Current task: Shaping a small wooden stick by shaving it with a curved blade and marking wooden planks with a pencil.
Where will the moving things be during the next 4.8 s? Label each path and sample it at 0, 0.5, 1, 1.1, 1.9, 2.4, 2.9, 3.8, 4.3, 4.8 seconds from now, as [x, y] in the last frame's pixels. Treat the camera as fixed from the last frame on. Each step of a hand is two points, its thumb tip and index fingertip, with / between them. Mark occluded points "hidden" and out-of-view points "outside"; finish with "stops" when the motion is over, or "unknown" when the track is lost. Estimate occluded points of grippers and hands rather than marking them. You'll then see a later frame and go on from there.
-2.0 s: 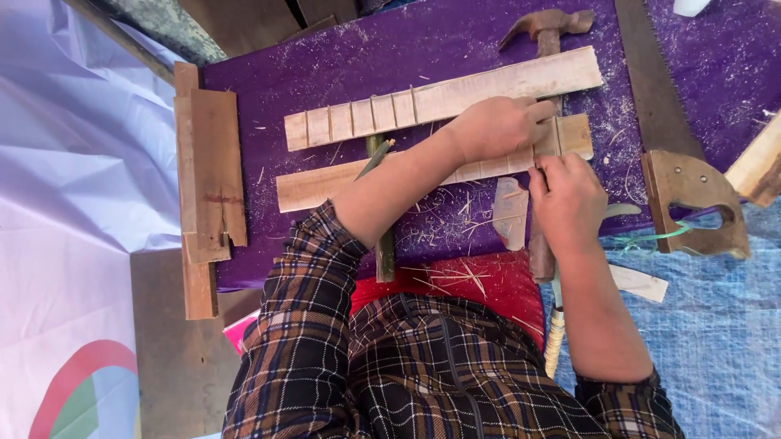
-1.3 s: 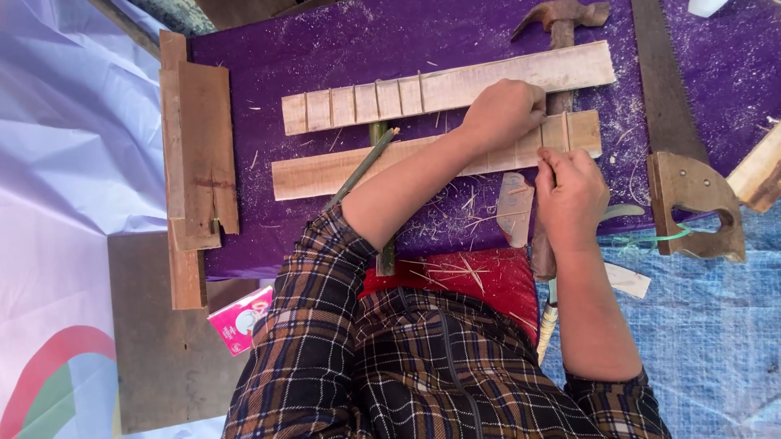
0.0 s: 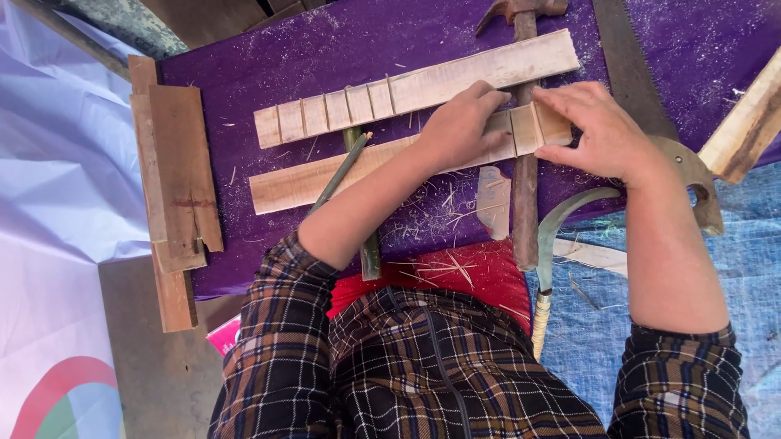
curved sickle knife: [545, 250] [545, 250] [545, 250] [545, 250] [547, 252] [563, 325] [325, 375] [333, 348] [322, 359] [366, 335]
small thin wooden stick: [537, 124] [540, 125] [449, 267] [444, 275] [366, 277] [394, 267] [395, 280] [391, 278] [390, 285] [353, 287]
left hand: [509, 138]/[507, 98] [440, 223]/[442, 186] [442, 289]/[462, 263] [440, 293]/[460, 280] [366, 298]/[377, 281] [383, 296]/[398, 288] [359, 299]/[380, 295] [352, 308]/[360, 323] [353, 305]/[373, 308] [328, 312]/[336, 323]
right hand: [541, 152]/[535, 88] [545, 153]/[531, 96] [439, 303]/[455, 279] [432, 322]/[465, 304] [523, 262]/[559, 233] [553, 348]/[567, 255] [390, 373]/[372, 266] [400, 350]/[369, 287] [393, 362]/[363, 285] [414, 338]/[388, 257]

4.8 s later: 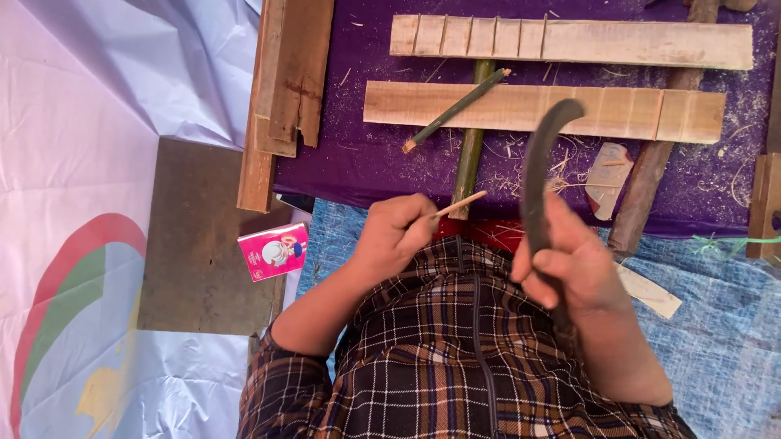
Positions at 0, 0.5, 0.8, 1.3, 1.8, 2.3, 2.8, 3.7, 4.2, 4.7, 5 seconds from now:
curved sickle knife: [535, 219] [518, 213] [517, 217] [516, 220] [568, 199] [556, 192] [546, 189] [522, 187] [511, 188] [546, 183] [514, 189]
small thin wooden stick: [458, 205] [528, 189] [524, 192] [478, 201] [484, 214] [516, 187] [490, 154] [525, 186] [513, 177] [488, 180] [516, 182]
left hand: [435, 217]/[435, 232] [494, 212]/[481, 213] [504, 204]/[497, 222] [466, 208]/[463, 225] [458, 220]/[460, 235] [492, 185]/[494, 196] [503, 160]/[513, 161] [495, 197]/[510, 205] [489, 188]/[499, 201] [470, 193]/[491, 187] [493, 193]/[497, 211]
right hand: [531, 259]/[527, 174] [512, 270]/[510, 185] [509, 271]/[507, 192] [512, 270]/[510, 178] [547, 240]/[552, 167] [550, 254]/[535, 172] [540, 255]/[535, 167] [508, 253]/[542, 165] [501, 254]/[541, 158] [524, 246]/[555, 157] [504, 257]/[534, 168]

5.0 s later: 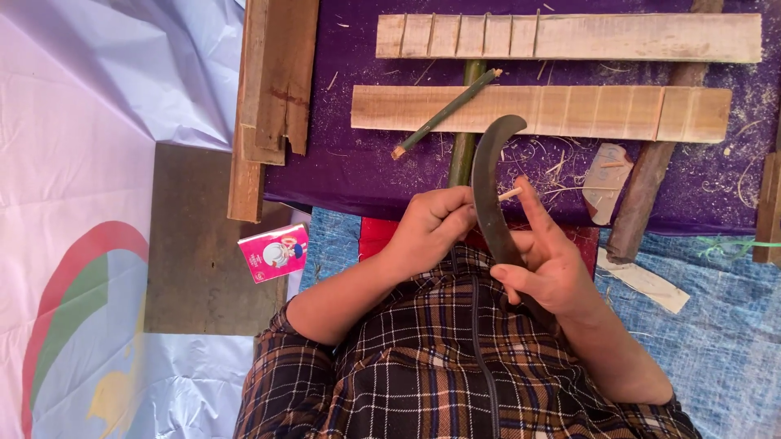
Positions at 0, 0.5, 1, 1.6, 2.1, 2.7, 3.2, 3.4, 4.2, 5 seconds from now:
curved sickle knife: [491, 222] [495, 220] [530, 211] [531, 209] [528, 212] [541, 211] [508, 222] [503, 221] [495, 223] [480, 223]
small thin wooden stick: [505, 195] [515, 192] [492, 216] [497, 206] [495, 214] [489, 209] [491, 205] [508, 191] hidden hidden
left hand: [481, 207]/[486, 225] [484, 200]/[508, 192] [469, 215]/[492, 211] [472, 210]/[494, 203] [476, 215]/[499, 212] [467, 212]/[493, 202] [494, 210]/[502, 214] [498, 186]/[504, 199] [494, 197]/[493, 209] [481, 202]/[482, 214]
right hand: [494, 271]/[524, 179] [496, 271]/[542, 170] [516, 259]/[539, 181] [515, 255]/[536, 170] [515, 256]/[536, 173] [527, 253]/[540, 176] [509, 272]/[523, 188] [506, 277]/[531, 180] [496, 279]/[507, 200] [488, 279]/[515, 193]

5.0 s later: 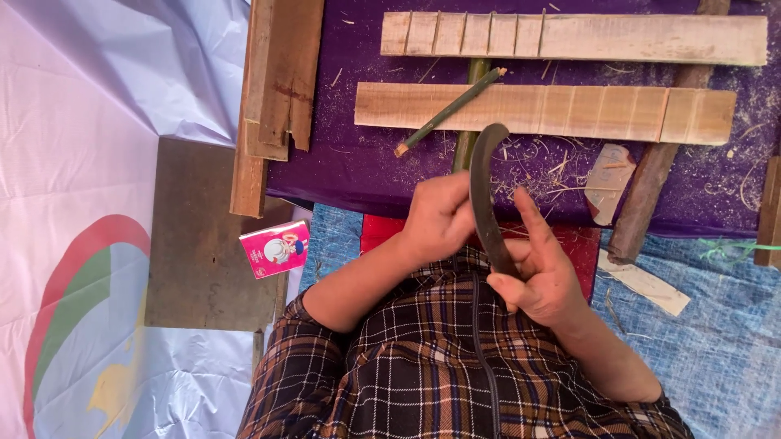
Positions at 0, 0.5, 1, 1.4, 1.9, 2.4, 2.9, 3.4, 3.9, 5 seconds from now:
curved sickle knife: [486, 223] [497, 221] [550, 220] [509, 218] [501, 219] [484, 220] [494, 220] [553, 220] [512, 218] [489, 217]
small thin wooden stick: hidden hidden hidden [517, 197] [509, 199] [507, 195] [504, 191] [501, 186] [521, 197] hidden
left hand: [487, 202]/[488, 215] [495, 209]/[497, 219] [482, 182]/[489, 180] [507, 202]/[518, 206] [499, 200]/[496, 213] [483, 198]/[484, 219] [490, 214]/[493, 223] [493, 183]/[505, 201] [511, 194]/[517, 203] [493, 188]/[487, 204]
right hand: [492, 279]/[522, 194] [496, 274]/[528, 188] [543, 277]/[563, 179] [512, 280]/[529, 197] [501, 276]/[515, 202] [489, 275]/[496, 208] [498, 280]/[514, 200] [548, 268]/[561, 185] [511, 275]/[532, 196] [493, 275]/[513, 197]

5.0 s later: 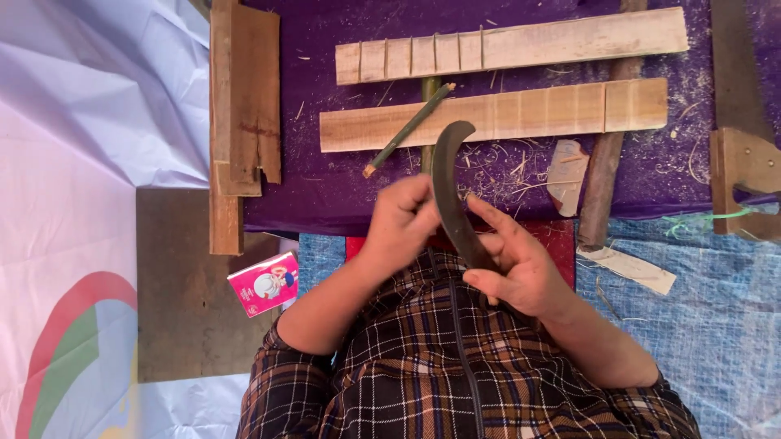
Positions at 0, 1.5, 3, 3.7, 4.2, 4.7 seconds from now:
curved sickle knife: [454, 222] [462, 225] [454, 244] [676, 275] [639, 232] [649, 247]
small thin wooden stick: hidden [470, 209] hidden hidden [556, 184] [555, 248]
left hand: [451, 195]/[449, 210] [466, 204]/[471, 215] [463, 216]/[465, 230] [504, 184]/[527, 171] [545, 193]/[559, 187] [572, 237]/[560, 234]
right hand: [466, 278]/[473, 200] [472, 287]/[475, 211] [481, 303]/[476, 235] [655, 265]/[709, 232] [627, 224]/[689, 218] [658, 250]/[660, 250]

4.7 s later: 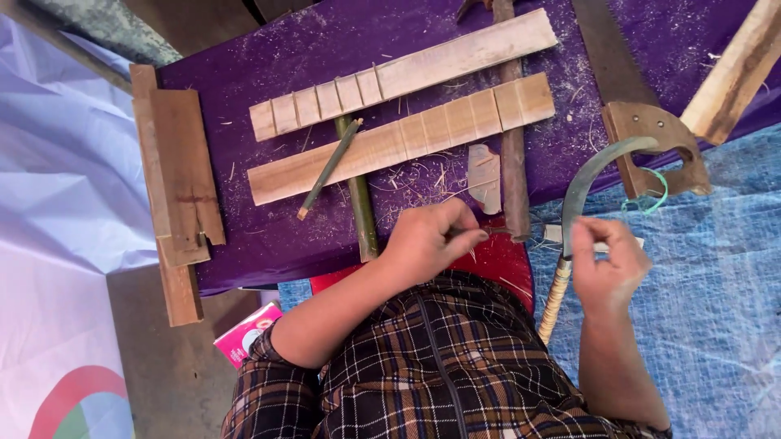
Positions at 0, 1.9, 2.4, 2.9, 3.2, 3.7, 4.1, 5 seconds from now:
curved sickle knife: [570, 226] [570, 226] [570, 226] [570, 226] [570, 226] [571, 219] [577, 222] [556, 193]
small thin wooden stick: [471, 249] [518, 96] [520, 99] stops
thin green bamboo strip: [330, 168] [330, 168] [330, 168] [330, 168] [330, 168] [334, 160] [289, 167] [408, 215]
right hand: [574, 226]/[577, 226] [520, 107]/[529, 90] [519, 110]/[514, 89] [536, 107]/[523, 77] [556, 98]/[562, 57] [548, 241]/[586, 210] [562, 224]/[577, 213] [559, 228]/[532, 170]

